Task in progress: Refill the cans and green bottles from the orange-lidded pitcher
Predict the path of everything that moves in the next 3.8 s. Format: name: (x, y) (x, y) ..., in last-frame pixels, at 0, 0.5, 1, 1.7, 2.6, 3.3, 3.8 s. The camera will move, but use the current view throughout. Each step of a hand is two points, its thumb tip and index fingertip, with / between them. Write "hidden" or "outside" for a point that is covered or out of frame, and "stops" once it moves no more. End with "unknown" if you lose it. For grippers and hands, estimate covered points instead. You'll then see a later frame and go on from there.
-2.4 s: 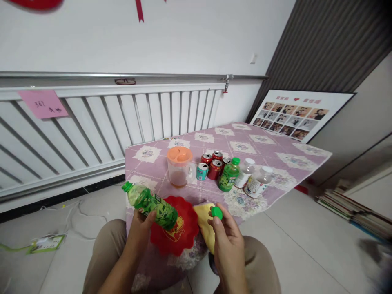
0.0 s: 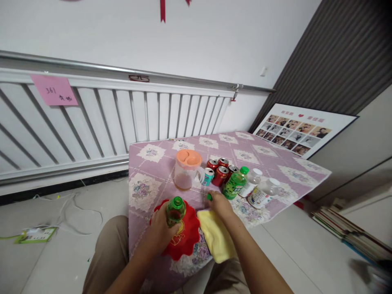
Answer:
green tea bottle: (175, 214) (176, 210) (176, 210) (178, 208) stops
green bottle cap: (209, 197) (202, 199) stops
clear pitcher with orange lid: (187, 169) (187, 169) (187, 169) (187, 168) (215, 177) (217, 195) (216, 196)
right hand: (209, 201)/(206, 196) (197, 199)/(200, 199) (199, 203)/(200, 200) (197, 168)/(196, 174) (241, 159)/(244, 174) (229, 165)/(249, 181) (217, 165)/(240, 176)

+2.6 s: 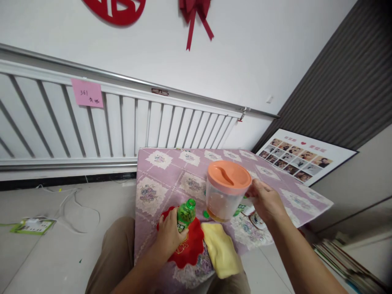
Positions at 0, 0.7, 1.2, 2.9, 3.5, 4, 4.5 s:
clear pitcher with orange lid: (225, 191) (230, 207) (230, 208) hidden (228, 196) stops
right hand: (253, 178)/(253, 192) (245, 182)/(260, 198) (233, 181)/(253, 193) unknown

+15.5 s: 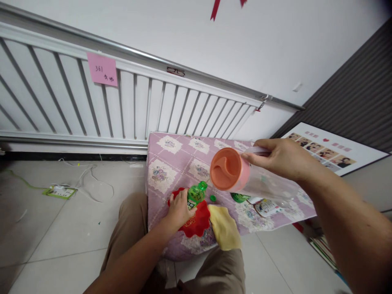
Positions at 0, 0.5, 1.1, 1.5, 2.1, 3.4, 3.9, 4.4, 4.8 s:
clear pitcher with orange lid: (249, 174) (249, 174) (249, 174) (249, 173) (249, 173) (249, 174) (248, 175) (246, 178) (242, 181)
right hand: (242, 154)/(261, 158) (242, 154)/(260, 158) (242, 154)/(263, 157) (242, 154)/(262, 158) (242, 154)/(262, 158) (241, 154)/(261, 159) (238, 155)/(260, 159) (236, 158)/(257, 162) (237, 162)/(258, 167)

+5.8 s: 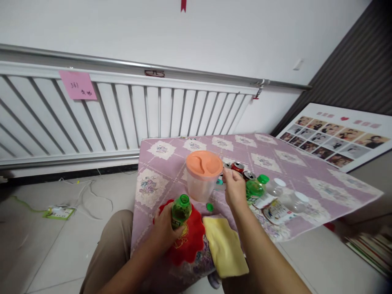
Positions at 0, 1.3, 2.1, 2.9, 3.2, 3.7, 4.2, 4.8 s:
green bottle cap: (209, 207) (209, 208) (184, 196) (183, 199) (184, 198) (184, 200) (183, 199) (181, 199)
right hand: (223, 167)/(223, 176) (209, 208)/(206, 203) (183, 199)/(184, 191) (179, 202)/(185, 196) (182, 201)/(182, 188) (175, 203)/(183, 191) (177, 203)/(184, 195) (193, 198)/(185, 194)

